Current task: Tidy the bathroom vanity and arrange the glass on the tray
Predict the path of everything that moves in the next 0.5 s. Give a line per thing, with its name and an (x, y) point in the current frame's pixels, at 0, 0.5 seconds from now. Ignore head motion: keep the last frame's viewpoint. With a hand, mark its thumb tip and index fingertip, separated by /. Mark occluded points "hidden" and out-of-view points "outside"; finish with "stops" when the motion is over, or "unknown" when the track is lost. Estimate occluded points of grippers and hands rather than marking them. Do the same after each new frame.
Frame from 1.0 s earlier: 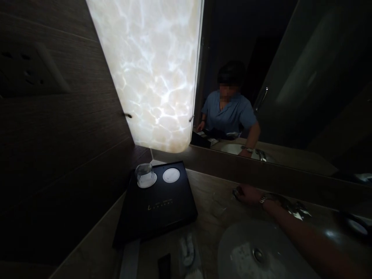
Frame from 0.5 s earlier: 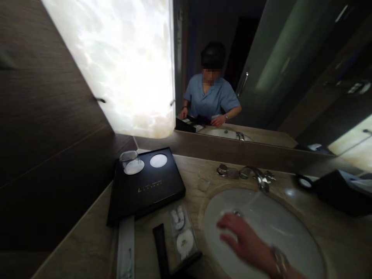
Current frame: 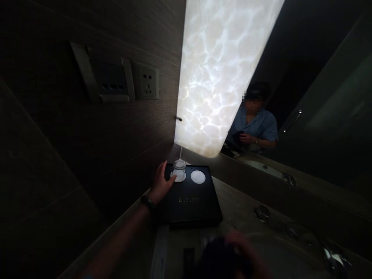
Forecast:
dark purple cloth: (218, 258) (187, 183)
left hand: (175, 173)/(167, 162) (181, 165)/(181, 161)
right hand: (227, 227)/(220, 213) (194, 191)/(187, 186)

